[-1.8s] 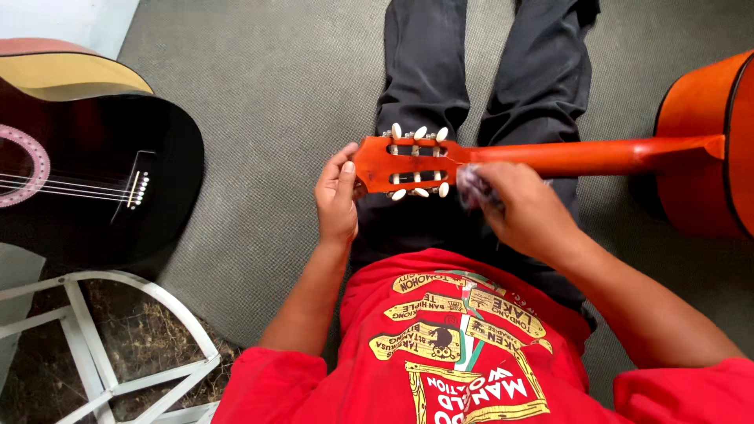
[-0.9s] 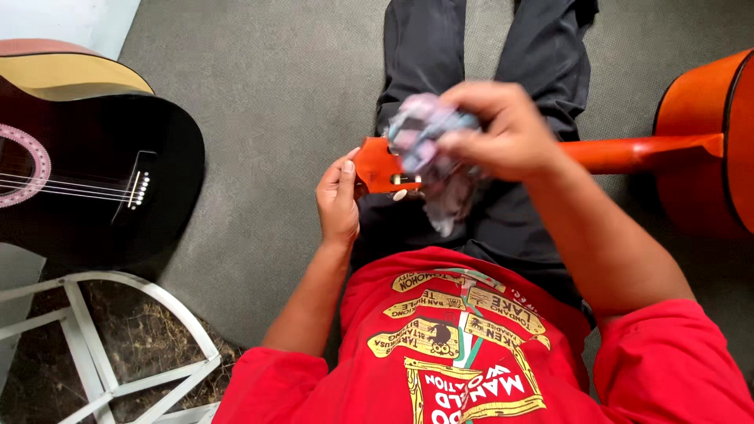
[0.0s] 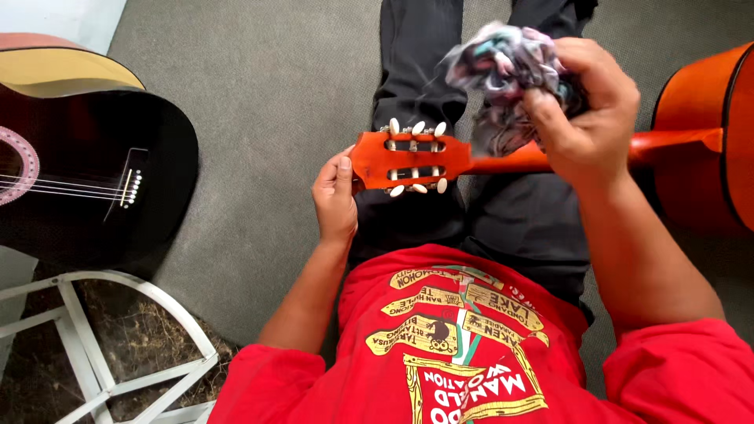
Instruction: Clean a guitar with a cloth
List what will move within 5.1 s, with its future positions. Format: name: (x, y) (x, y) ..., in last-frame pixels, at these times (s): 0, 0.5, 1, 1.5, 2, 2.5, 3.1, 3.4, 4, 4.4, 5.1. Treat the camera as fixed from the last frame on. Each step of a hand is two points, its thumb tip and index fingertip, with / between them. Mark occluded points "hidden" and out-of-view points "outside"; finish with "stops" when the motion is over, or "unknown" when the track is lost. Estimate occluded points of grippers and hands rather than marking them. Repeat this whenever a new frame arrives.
crumpled patterned cloth: (509, 82) (395, 167) (363, 140) (382, 135) (359, 163) (351, 134) (356, 98) (360, 148) (351, 142) (347, 168) (349, 178)
left hand: (342, 159)/(349, 146) (342, 160)/(349, 149) (343, 159)/(354, 159) (346, 161)/(357, 157) (321, 174)/(340, 184) (310, 168)/(354, 162) (311, 169)/(356, 149) (303, 173)/(357, 163) (302, 173)/(357, 157) (295, 169)/(342, 153) (303, 176)/(339, 149)
right hand: (526, 91)/(537, 60) (415, 187)/(402, 172) (370, 174)/(360, 161) (397, 133)/(397, 112) (366, 205)/(364, 209) (361, 166)/(350, 159) (379, 127)/(366, 109) (364, 189)/(357, 185) (362, 160)/(354, 148) (363, 191)/(354, 177) (373, 177)/(360, 162)

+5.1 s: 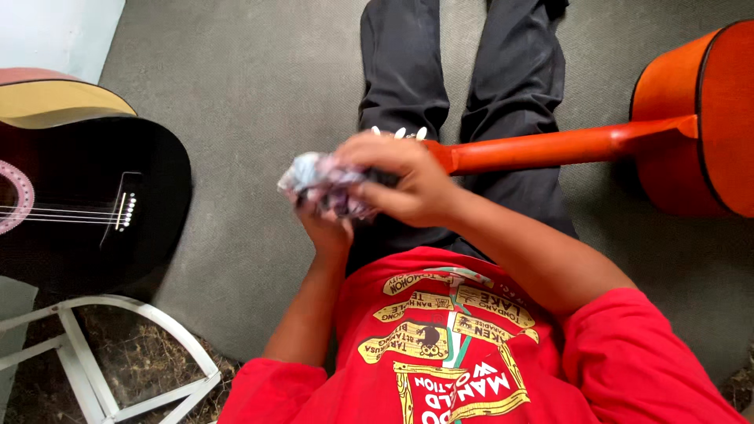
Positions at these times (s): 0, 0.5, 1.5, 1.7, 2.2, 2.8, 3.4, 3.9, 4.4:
orange classical guitar: (676, 131) (687, 123) (654, 131) (620, 144) (596, 155) (593, 166) (584, 167) (582, 158) (593, 163)
crumpled patterned cloth: (328, 186) (573, 153) (629, 183) (606, 194) (604, 190) (478, 177) (478, 185) (378, 194) (497, 170)
left hand: (291, 187)/(325, 159) (332, 173)/(343, 154) (248, 187)/(262, 188) (233, 220)/(251, 215) (241, 227)/(262, 223) (246, 235)/(266, 243) (276, 215)/(280, 228) (275, 209)/(282, 222) (280, 205)/(285, 213)
right hand: (351, 184)/(338, 170) (576, 125)/(599, 136) (554, 162)/(551, 150) (532, 178)/(531, 169) (540, 193)/(514, 171) (480, 160)/(483, 144) (465, 215)/(481, 169) (385, 228)/(363, 202) (497, 193)/(512, 156)

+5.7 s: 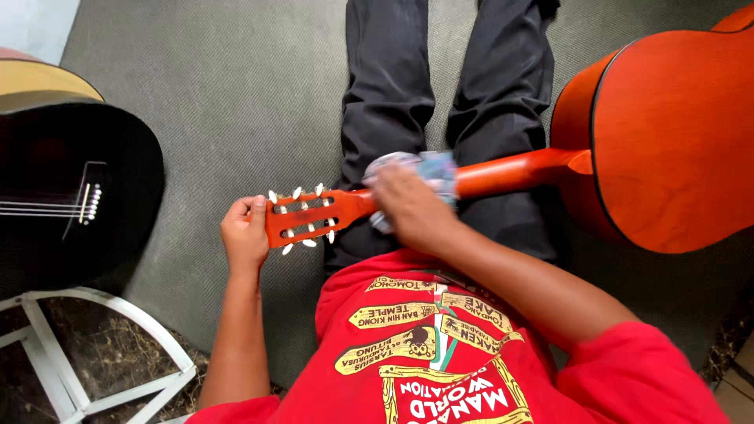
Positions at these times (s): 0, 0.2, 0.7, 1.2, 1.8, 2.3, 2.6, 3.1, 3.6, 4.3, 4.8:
crumpled patterned cloth: (424, 179) (479, 171) (407, 178) (452, 185) (478, 180) (393, 168) (464, 179) (380, 166) (424, 164) (459, 173) (403, 178)
right hand: (385, 208)/(373, 186) (488, 184)/(496, 148) (360, 216)/(349, 182) (459, 197)/(452, 164) (490, 181)/(502, 150) (359, 213)/(349, 181) (470, 196)/(471, 158) (356, 216)/(338, 185) (430, 184)/(417, 153) (456, 187)/(459, 155) (401, 218)/(396, 181)

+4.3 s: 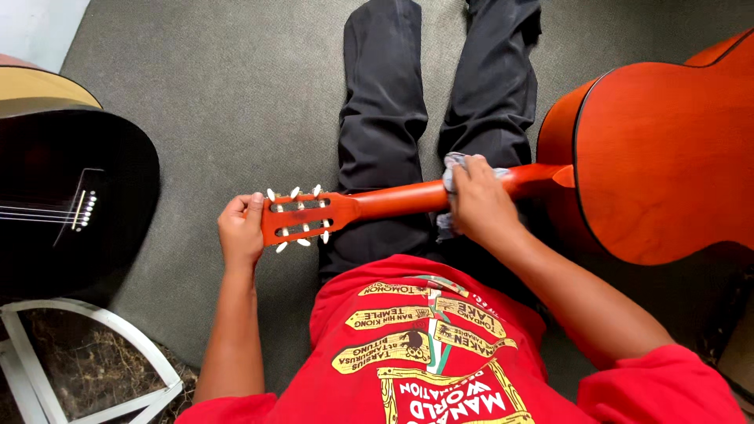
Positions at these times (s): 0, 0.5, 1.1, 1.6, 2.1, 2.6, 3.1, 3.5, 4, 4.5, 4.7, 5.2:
crumpled patterned cloth: (455, 183) (402, 185) (345, 210) (432, 185) (465, 188) (357, 199) (438, 192) (380, 192) (388, 187) (476, 187) (436, 178) (466, 191)
right hand: (452, 196)/(454, 165) (400, 225)/(395, 188) (348, 242)/(332, 205) (434, 211)/(432, 179) (479, 192)/(479, 166) (354, 234)/(350, 199) (447, 192)/(445, 172) (381, 217)/(375, 197) (383, 211)/(382, 187) (482, 194)/(484, 175) (432, 196)/(434, 179) (474, 191)/(475, 175)

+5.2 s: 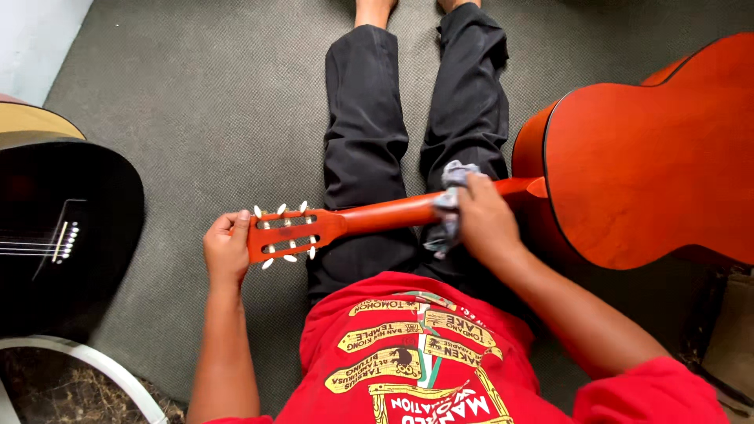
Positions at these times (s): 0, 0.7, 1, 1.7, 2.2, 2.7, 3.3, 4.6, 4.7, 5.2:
crumpled patterned cloth: (451, 203) (429, 199) (439, 188) (475, 203) (362, 207) (433, 198) (466, 194) (361, 207) (379, 205) (416, 181)
right hand: (459, 202)/(459, 187) (430, 211)/(433, 194) (436, 206)/(439, 186) (480, 211)/(480, 205) (358, 235)/(345, 212) (428, 217)/(431, 187) (467, 201)/(461, 184) (356, 231)/(343, 209) (379, 218)/(372, 203) (409, 197)/(405, 180)

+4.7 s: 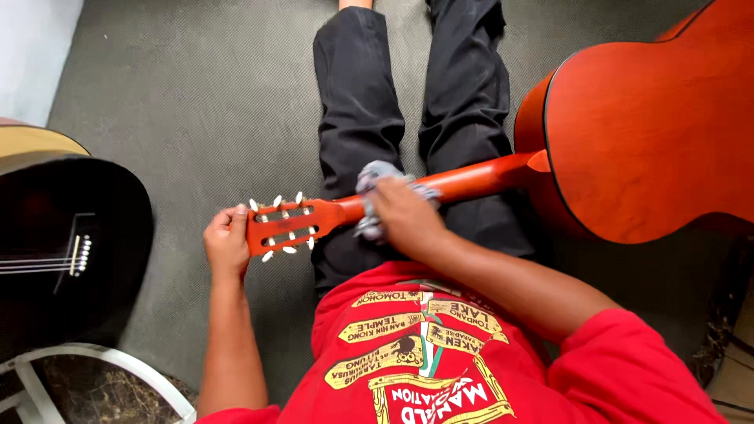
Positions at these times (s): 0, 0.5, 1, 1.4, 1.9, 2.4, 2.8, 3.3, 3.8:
crumpled patterned cloth: (377, 194) (410, 167) (435, 175) (394, 175) (449, 175) (357, 198) (467, 170) (346, 203) (441, 172)
right hand: (378, 208)/(369, 193) (405, 183)/(399, 166) (431, 200)/(423, 179) (388, 195)/(378, 172) (458, 182)/(456, 167) (346, 234)/(330, 206) (464, 181)/(462, 169) (337, 218)/(328, 199) (453, 179)/(448, 167)

